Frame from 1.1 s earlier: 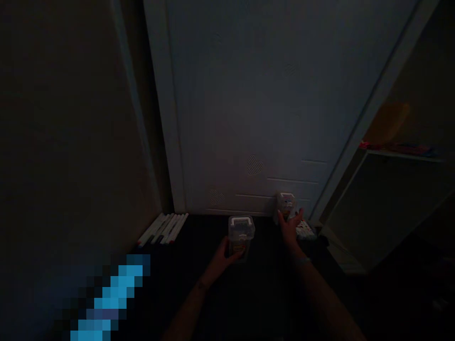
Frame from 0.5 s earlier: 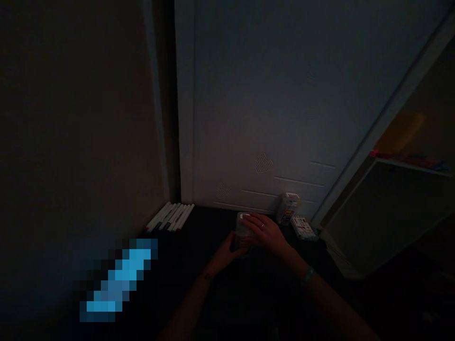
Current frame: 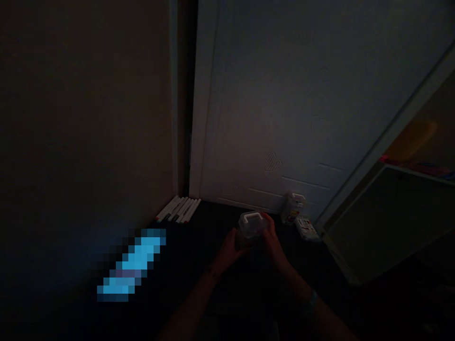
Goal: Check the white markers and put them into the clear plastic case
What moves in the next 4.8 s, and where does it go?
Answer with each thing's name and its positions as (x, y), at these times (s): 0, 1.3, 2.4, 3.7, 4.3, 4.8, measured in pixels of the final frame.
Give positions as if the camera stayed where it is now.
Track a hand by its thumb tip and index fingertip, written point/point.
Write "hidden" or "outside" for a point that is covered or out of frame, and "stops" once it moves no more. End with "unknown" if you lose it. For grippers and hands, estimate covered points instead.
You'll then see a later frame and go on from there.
clear plastic case: (250, 230) (242, 233) (256, 242) (255, 239) (254, 239) (252, 233)
left hand: (250, 248)/(243, 233) (233, 237)/(229, 225) (242, 245)/(239, 232) (253, 259)/(251, 239) (252, 259)/(249, 238) unknown
right hand: (262, 230)/(263, 214) (262, 240)/(262, 224) (273, 255)/(259, 247) (270, 228)/(264, 220) (271, 214)/(252, 221) (243, 245)/(261, 229)

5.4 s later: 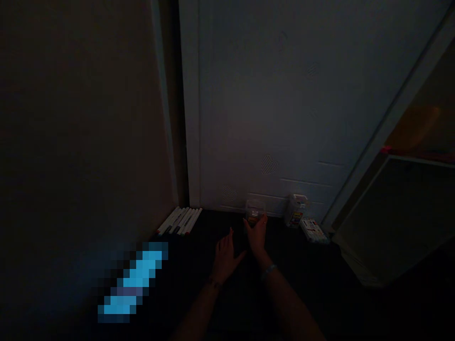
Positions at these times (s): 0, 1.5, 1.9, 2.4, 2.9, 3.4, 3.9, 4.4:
white marker: (195, 221) (195, 221) (203, 220) (223, 227) (248, 243) (251, 242) stops
left hand: (245, 250)/(233, 230) (205, 231)/(200, 223) (204, 231)/(204, 224) (206, 226)/(211, 226) (231, 232)/(235, 238) (238, 240)/(240, 237) (239, 240)/(240, 244) (239, 239)/(240, 238)
right hand: (247, 219)/(263, 211) (269, 242)/(274, 235) (269, 243)/(273, 236) (268, 244)/(269, 236) (261, 246)/(257, 243) (268, 243)/(265, 253) (270, 243)/(266, 243) (270, 243)/(266, 248)

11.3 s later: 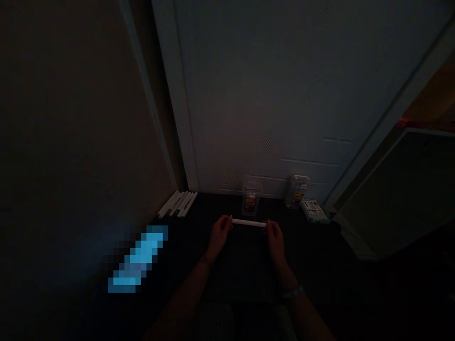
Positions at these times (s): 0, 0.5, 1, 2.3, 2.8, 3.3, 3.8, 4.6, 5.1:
white marker: (249, 223) (249, 222) (240, 222) (252, 239) (252, 240) (249, 237) (240, 229) (255, 229) (249, 235)
left hand: (232, 218)/(234, 222) (232, 218)/(234, 219) (233, 219)/(234, 213) (255, 243)/(256, 237) (254, 241)/(256, 236) (252, 239)/(253, 233) (240, 227)/(233, 214) (246, 234)/(249, 230) (248, 240)/(249, 233)
right hand: (270, 223)/(265, 224) (269, 224)/(265, 222) (252, 234)/(250, 228) (250, 242)/(245, 238) (250, 241)/(247, 238) (249, 241)/(245, 234) (247, 238)/(246, 234) (263, 229)/(262, 224) (248, 239)/(246, 232)

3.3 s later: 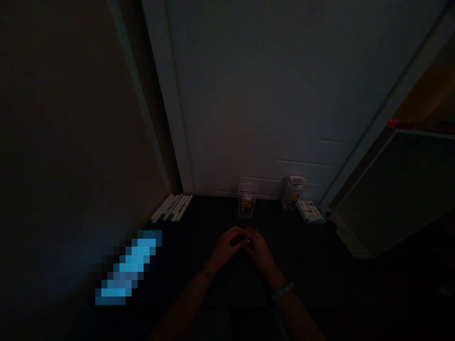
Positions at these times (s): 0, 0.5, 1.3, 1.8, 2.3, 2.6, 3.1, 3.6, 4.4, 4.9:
white marker: (245, 241) (236, 232) (252, 232) (245, 238) (245, 238) (246, 238) (241, 240) (242, 243) (257, 228) (247, 226)
left hand: (248, 242)/(249, 236) (236, 230)/(229, 217) (243, 237)/(246, 233) (244, 244)/(245, 236) (242, 244)/(244, 235) (243, 245)/(246, 234) (240, 244)/(247, 240) (241, 245)/(247, 241) (241, 233)/(243, 233) (233, 226)/(235, 223)
right hand: (245, 244)/(242, 237) (244, 241)/(242, 237) (259, 231)/(259, 226) (245, 242)/(243, 235) (245, 242)/(241, 231) (247, 241)/(244, 226) (242, 245)/(239, 232) (241, 245)/(239, 240) (258, 229)/(254, 224) (268, 226)/(263, 224)

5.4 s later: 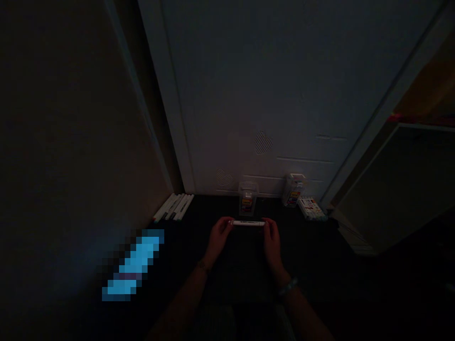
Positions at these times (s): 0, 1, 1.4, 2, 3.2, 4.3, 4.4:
white marker: (248, 223) (247, 222) (247, 222) (246, 223) (246, 234) stops
left hand: (233, 223)/(234, 220) (230, 221)/(232, 218) (231, 222)/(231, 220) (230, 222)/(231, 220) (235, 225)/(232, 238) stops
right hand: (268, 224)/(264, 220) (267, 224)/(263, 220) (267, 224)/(264, 220) (267, 224)/(263, 221) (262, 226)/(262, 239) stops

